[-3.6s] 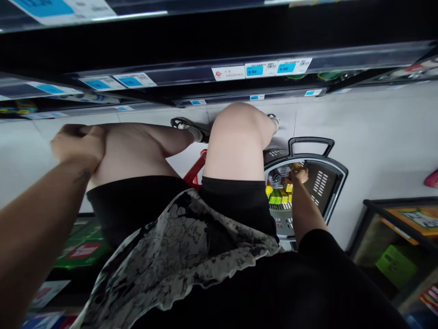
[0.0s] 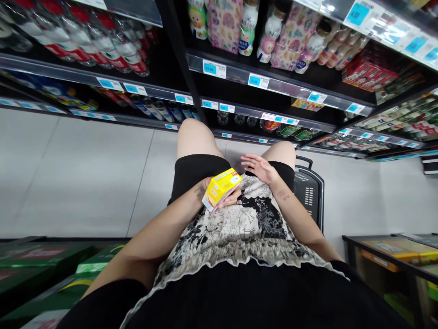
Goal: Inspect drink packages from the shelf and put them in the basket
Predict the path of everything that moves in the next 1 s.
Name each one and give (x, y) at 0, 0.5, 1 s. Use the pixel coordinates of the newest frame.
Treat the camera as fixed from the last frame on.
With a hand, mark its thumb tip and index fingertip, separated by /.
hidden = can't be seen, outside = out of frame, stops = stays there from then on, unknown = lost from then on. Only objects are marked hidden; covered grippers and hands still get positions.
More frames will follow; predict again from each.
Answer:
yellow drink carton: hidden (222, 187) (236, 160)

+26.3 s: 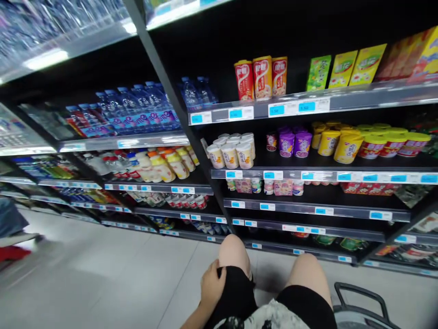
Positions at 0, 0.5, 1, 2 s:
yellow drink carton: hidden (326, 274) (266, 285) hidden
left hand: (220, 269)/(219, 262) (273, 297)/(276, 288) (262, 291)/(263, 277) unknown

